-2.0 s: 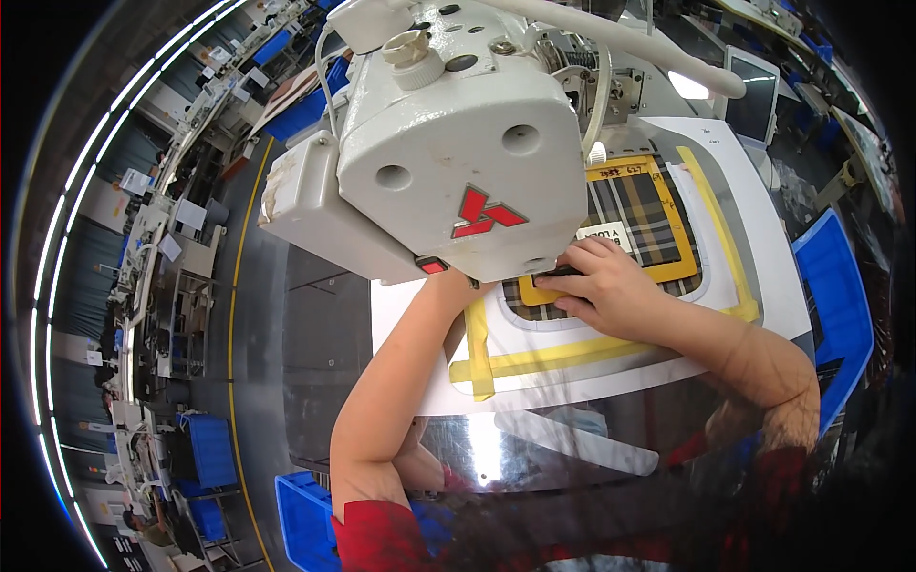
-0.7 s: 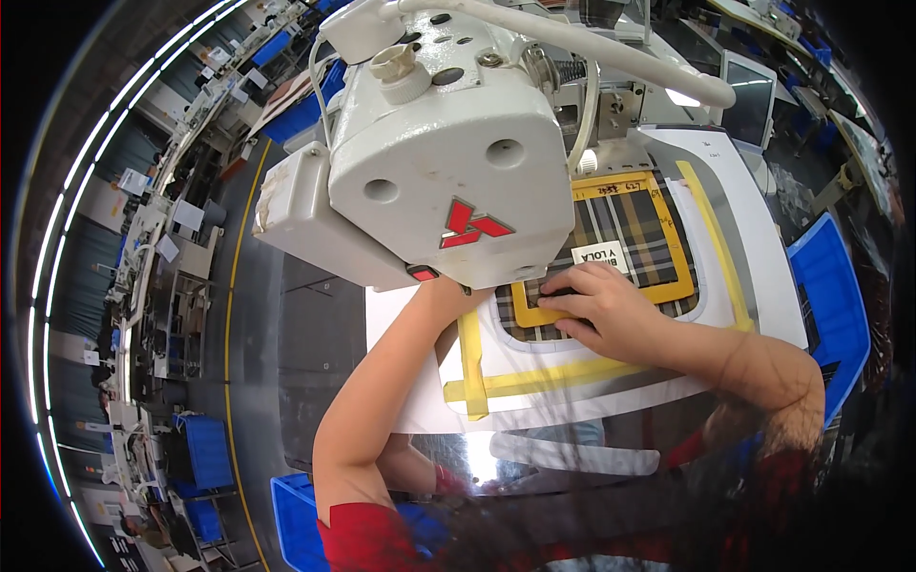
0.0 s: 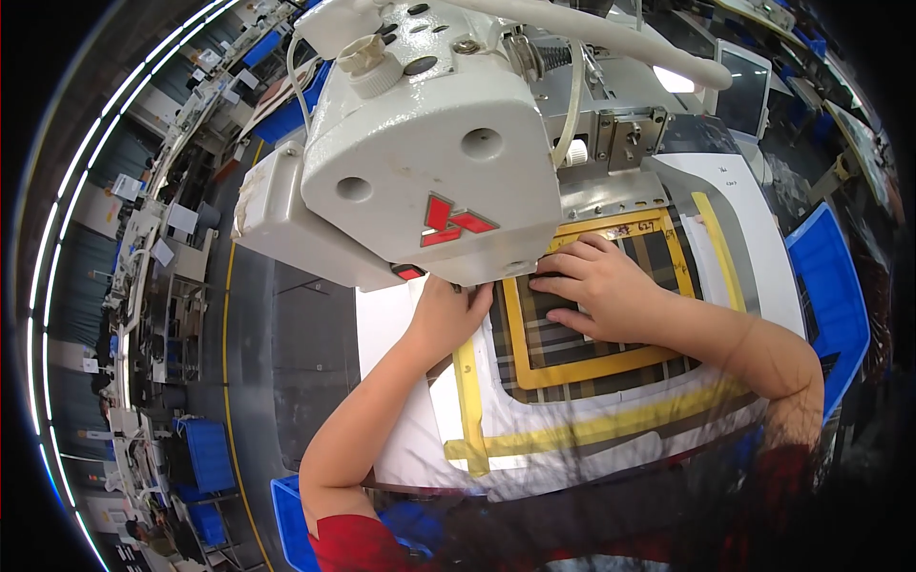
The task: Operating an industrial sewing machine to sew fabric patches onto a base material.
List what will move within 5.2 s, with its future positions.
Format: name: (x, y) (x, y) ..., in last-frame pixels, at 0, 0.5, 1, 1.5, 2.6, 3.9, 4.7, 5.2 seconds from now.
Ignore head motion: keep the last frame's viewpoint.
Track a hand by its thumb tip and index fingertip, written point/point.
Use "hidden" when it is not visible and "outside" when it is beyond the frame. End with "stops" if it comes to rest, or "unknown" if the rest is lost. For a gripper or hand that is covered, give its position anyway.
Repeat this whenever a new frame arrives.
plaid fabric panel with white label: (594, 312) (601, 305) (604, 303) (605, 307) (592, 308) (592, 299) (590, 289) (592, 283)
left hand: (490, 284)/(489, 266) (497, 327)/(498, 301) (552, 335)/(562, 296) (553, 332)/(564, 295) (548, 325)/(553, 289) (635, 325)/(635, 265) (625, 343)/(631, 316) (629, 341)/(632, 305)
right hand: (555, 315)/(540, 285) (645, 280)/(645, 246) (654, 283)/(656, 253) (662, 280)/(656, 252) (642, 294)/(648, 261) (666, 352)/(659, 325) (661, 345)/(656, 324) (661, 321)/(655, 306)

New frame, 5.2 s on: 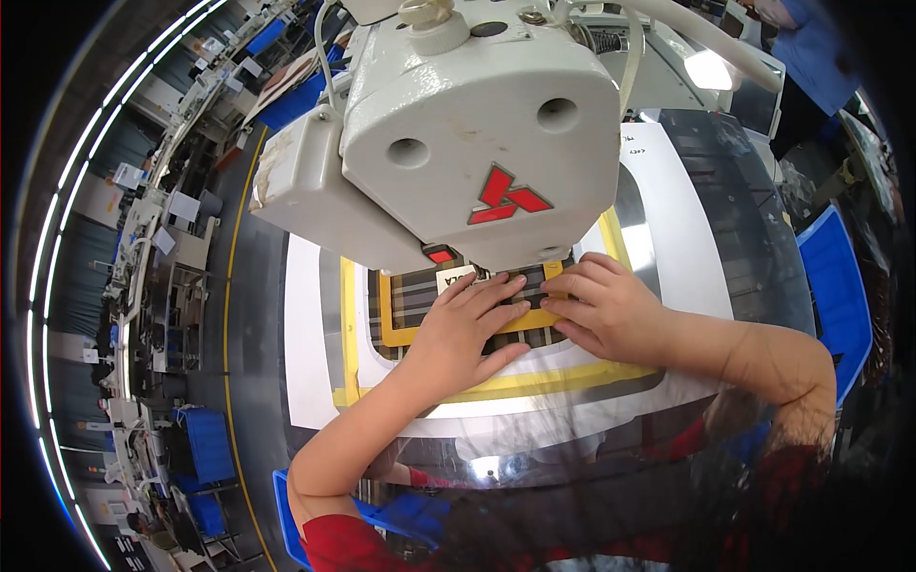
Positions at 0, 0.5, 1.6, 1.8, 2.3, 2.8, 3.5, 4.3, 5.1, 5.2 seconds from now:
plaid fabric panel with white label: (469, 277) (468, 275) (466, 260) (516, 247) (541, 240) (532, 271) (357, 548) hidden hidden hidden
white fabric strip: hidden (554, 430) (554, 430) (554, 430) (554, 430) (554, 430) (540, 419) (551, 378) (508, 329) (496, 309)
left hand: (520, 348)/(525, 304) (518, 308)/(500, 271) (547, 414)/(573, 396) (571, 402)/(590, 386) (500, 396)/(514, 387) (548, 361)/(575, 311) (284, 514)/(270, 505) (515, 376)/(512, 366) (493, 339)/(465, 343) (494, 348)/(468, 345)
right hand: (564, 326)/(553, 306) (564, 265)/(563, 258) (573, 285)/(571, 273) (630, 256)/(628, 255) (657, 256)/(656, 256) (628, 354)/(630, 347) (576, 433)/(571, 425) (607, 373)/(584, 363) (513, 332)/(523, 322) (510, 302)/(522, 294)

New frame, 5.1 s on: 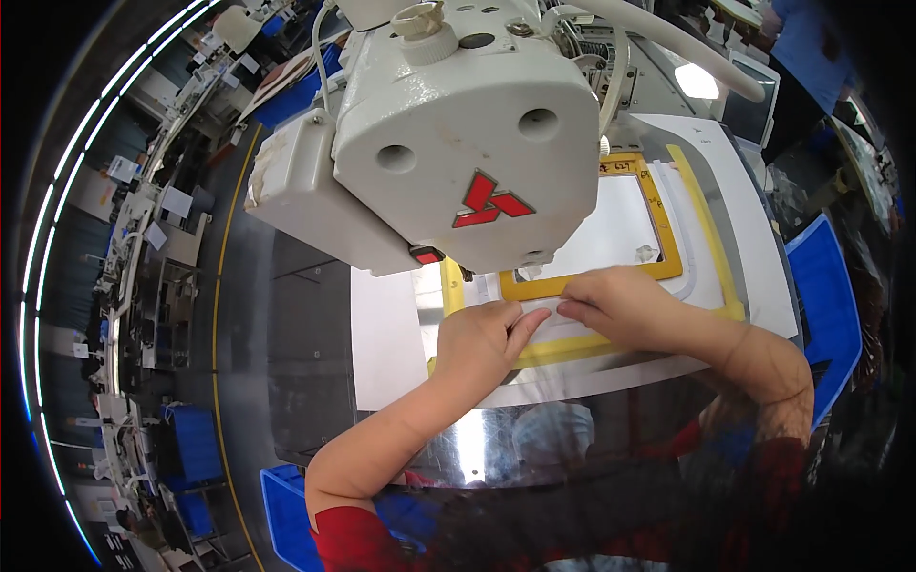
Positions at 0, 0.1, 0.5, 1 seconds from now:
white fabric strip: (551, 315) (540, 294) (554, 264) (589, 258)
left hand: (540, 323)/(510, 327) (544, 331)/(516, 328) (562, 341)/(546, 283) (554, 341)/(545, 280)
right hand: (563, 316)/(569, 307) (560, 286)/(568, 279) (550, 269)/(559, 254) (638, 250)/(661, 251)

